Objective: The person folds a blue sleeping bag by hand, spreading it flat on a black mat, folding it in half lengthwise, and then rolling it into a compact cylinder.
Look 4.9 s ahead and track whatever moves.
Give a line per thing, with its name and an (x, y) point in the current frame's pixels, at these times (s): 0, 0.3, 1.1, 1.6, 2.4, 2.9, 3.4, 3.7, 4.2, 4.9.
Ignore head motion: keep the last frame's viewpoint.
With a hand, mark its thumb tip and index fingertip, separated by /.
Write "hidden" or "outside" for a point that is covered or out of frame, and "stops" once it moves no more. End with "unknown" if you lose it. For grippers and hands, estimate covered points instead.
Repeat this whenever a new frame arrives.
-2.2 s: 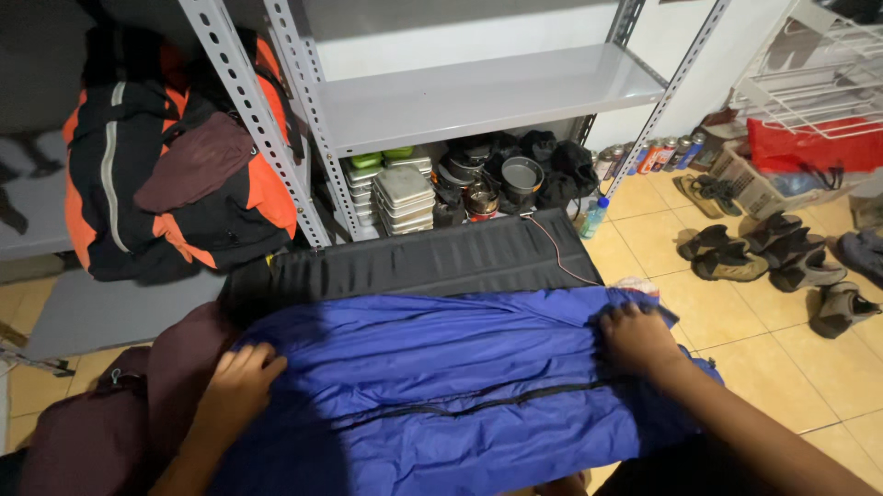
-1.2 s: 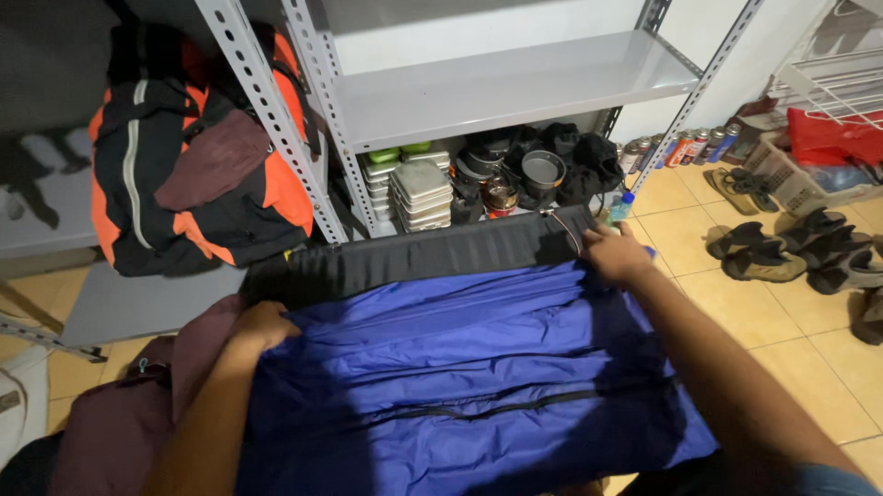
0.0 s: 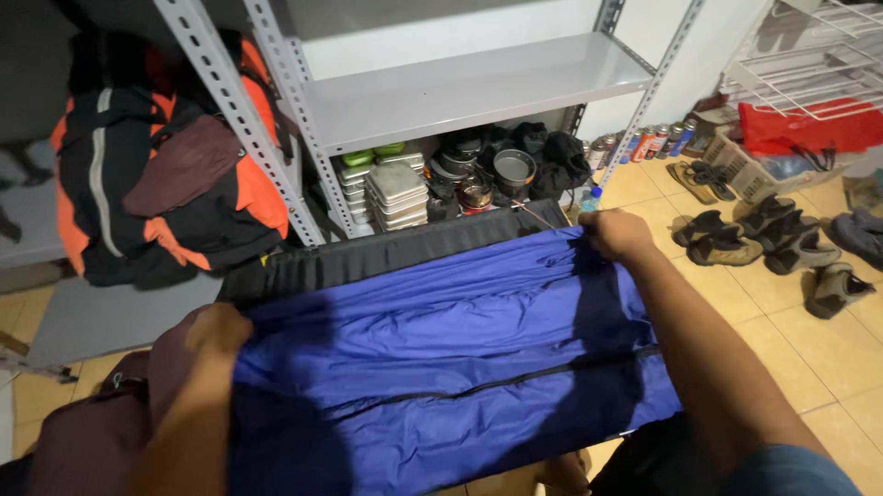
blue sleeping bag: (441, 355) (442, 362) (455, 363) (451, 367) (446, 360) (454, 335) (457, 338) (457, 350) (467, 347) (464, 356)
left hand: (237, 323)/(231, 322) (263, 316)/(258, 320) (277, 308)/(269, 313) (294, 306)/(268, 307) (259, 322)/(266, 299) (261, 345)/(259, 320) (276, 326)/(292, 303) (275, 376)/(283, 351) (289, 365)/(309, 349) (322, 420)/(308, 349)
right hand: (593, 236)/(580, 226) (582, 263)/(574, 251) (559, 276)/(557, 260) (572, 284)/(573, 260) (591, 266)/(565, 248) (610, 254)/(598, 239) (596, 263)/(596, 262) (611, 328)/(597, 293) (619, 303)/(602, 293) (614, 402)/(598, 315)

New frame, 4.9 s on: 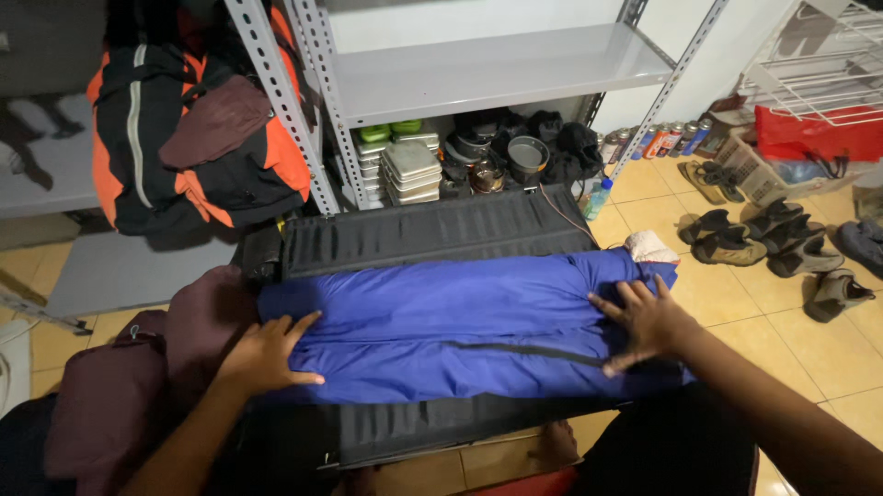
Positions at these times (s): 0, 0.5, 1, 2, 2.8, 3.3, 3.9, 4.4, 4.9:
blue sleeping bag: (462, 329) (467, 320) (475, 319) (462, 320) (484, 319) (461, 291) (433, 299) (440, 292) (442, 294)
left hand: (322, 381)/(312, 315) (322, 346)/(313, 330) (387, 331)/(366, 310) (554, 334)/(562, 321) (376, 368)/(384, 338) (337, 276)/(343, 277) (405, 268)/(381, 276) (572, 397)/(598, 345) (597, 399)/(602, 333)
right hand: (604, 381)/(595, 299) (611, 334)/(592, 293) (625, 380)/(603, 331) (624, 301)/(631, 290) (594, 319)/(594, 290) (604, 377)/(580, 300) (555, 389)/(557, 343) (621, 325)/(627, 273) (625, 331)/(603, 333)

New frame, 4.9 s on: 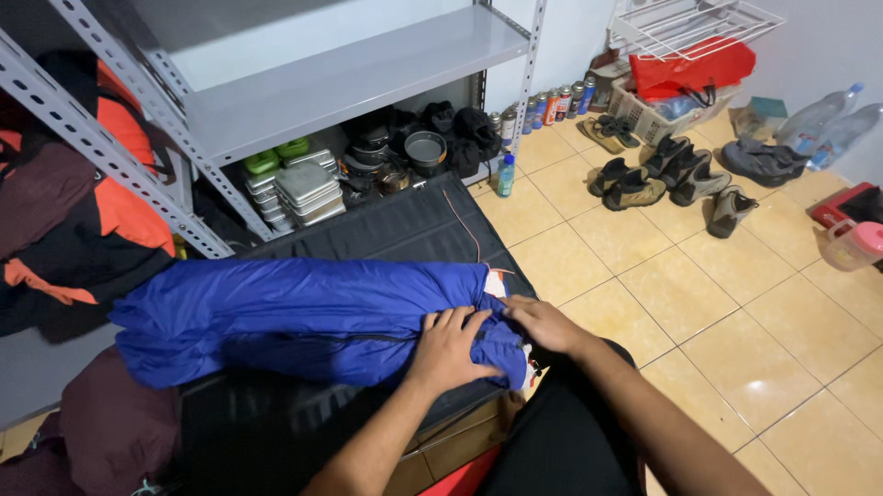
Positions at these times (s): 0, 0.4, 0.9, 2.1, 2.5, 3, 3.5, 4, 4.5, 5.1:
blue sleeping bag: (324, 317) (324, 318) (324, 320) (320, 328) (313, 330) (301, 338) (299, 348) (309, 350) (303, 360) (338, 334)
left hand: (498, 377)/(489, 313) (484, 311)/(480, 296) (475, 309)/(470, 330) (503, 373)/(478, 350) (464, 362)/(455, 358) (431, 381)/(384, 361) (440, 379)/(429, 385) (415, 365)/(421, 375) (308, 410)/(270, 412) (361, 315)/(291, 303)
right hand: (507, 306)/(494, 312) (516, 353)/(493, 301) (529, 359)/(476, 317) (498, 354)/(480, 335) (509, 363)/(463, 323) (482, 352)/(450, 350) (482, 360)/(443, 366) (467, 447)/(424, 358) (451, 424)/(417, 406) (417, 462)/(377, 444)

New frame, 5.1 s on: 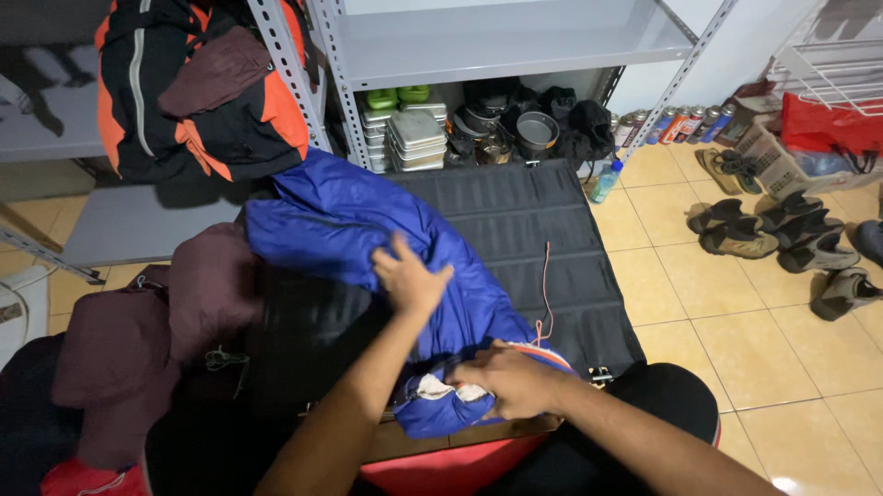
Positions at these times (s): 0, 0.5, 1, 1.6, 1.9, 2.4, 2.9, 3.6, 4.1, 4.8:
blue sleeping bag: (435, 276) (416, 294) (448, 274) (438, 265) (420, 269) (417, 267) (441, 269) (450, 263) (443, 261) (434, 268)
left hand: (452, 266)/(395, 234) (363, 247)/(350, 232) (450, 240)/(468, 203) (431, 357)/(411, 296) (431, 428)/(424, 350) (427, 412)/(422, 358) (428, 293)/(416, 263) (451, 289)/(474, 270) (458, 288)/(474, 280) (447, 414)/(431, 320)
right hand: (481, 416)/(450, 385) (488, 454)/(439, 408) (467, 412)/(475, 392) (436, 366)/(452, 362) (427, 367)/(447, 359) (482, 404)/(450, 323) (469, 408)/(459, 352) (458, 357)/(450, 324) (451, 390)/(425, 345) (452, 360)/(437, 343)

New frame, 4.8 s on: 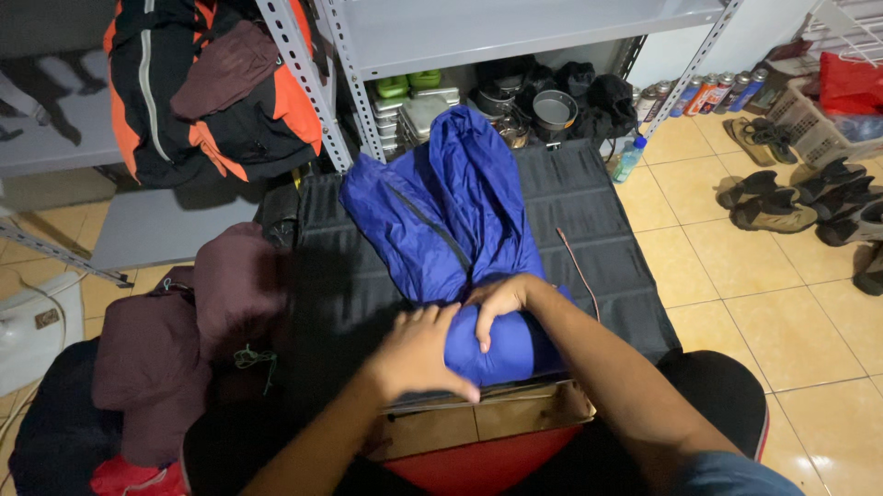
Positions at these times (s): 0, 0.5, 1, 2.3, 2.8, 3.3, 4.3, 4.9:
blue sleeping bag: (462, 255) (461, 259) (474, 262) (491, 285) (488, 280) (470, 266) (498, 294) (507, 292)
left hand: (482, 403)/(460, 307) (468, 363)/(464, 319) (459, 242)/(403, 218) (475, 240)/(478, 231) (492, 312)/(462, 253) (475, 346)/(460, 304) (545, 258)/(481, 210) (573, 234)/(508, 191)
right hand: (484, 348)/(466, 330) (498, 396)/(471, 307) (495, 384)/(460, 317) (510, 346)/(482, 329) (500, 338)/(483, 325) (483, 373)/(473, 292) (499, 392)/(474, 310) (499, 396)/(471, 312)

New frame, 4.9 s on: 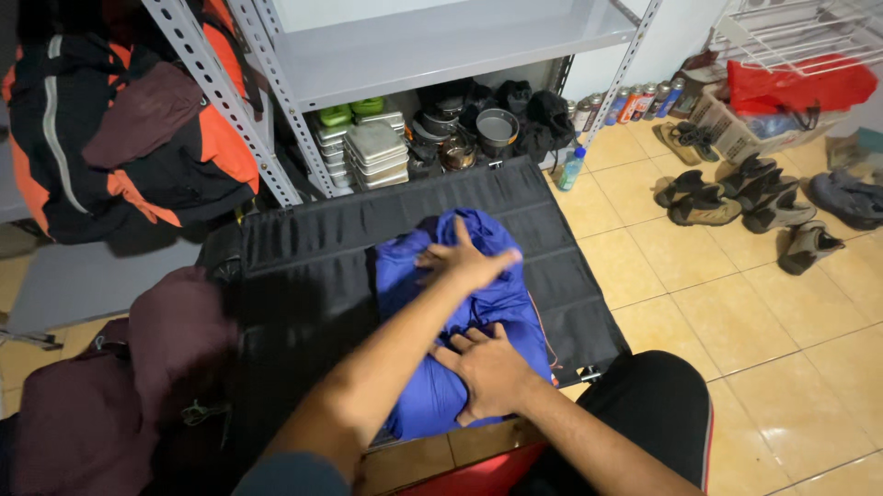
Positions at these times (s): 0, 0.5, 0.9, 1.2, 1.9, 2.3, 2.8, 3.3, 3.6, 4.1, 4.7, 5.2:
blue sleeping bag: (462, 320) (448, 330) (447, 334) (455, 346) (454, 344) (434, 348) (440, 373) (437, 372) (441, 373) (444, 371) (436, 357) (438, 376)
left hand: (519, 255)/(454, 218) (432, 267)/(437, 241) (430, 270)/(427, 251) (437, 282)/(434, 264) (453, 422)/(427, 323) (454, 396)/(419, 333) (451, 372)/(426, 336) (427, 401)/(421, 331) (417, 378)/(422, 349) (437, 420)/(424, 315) (425, 392)/(414, 317) (427, 403)/(422, 330)
right hand: (465, 428)/(428, 345) (465, 426)/(428, 345) (457, 374)/(422, 329) (459, 373)/(426, 340) (446, 352)/(430, 346) (444, 419)/(429, 326) (460, 410)/(434, 331) (448, 393)/(431, 324) (477, 427)/(437, 322) (465, 400)/(431, 312) (459, 406)/(427, 305) (465, 417)/(438, 336)

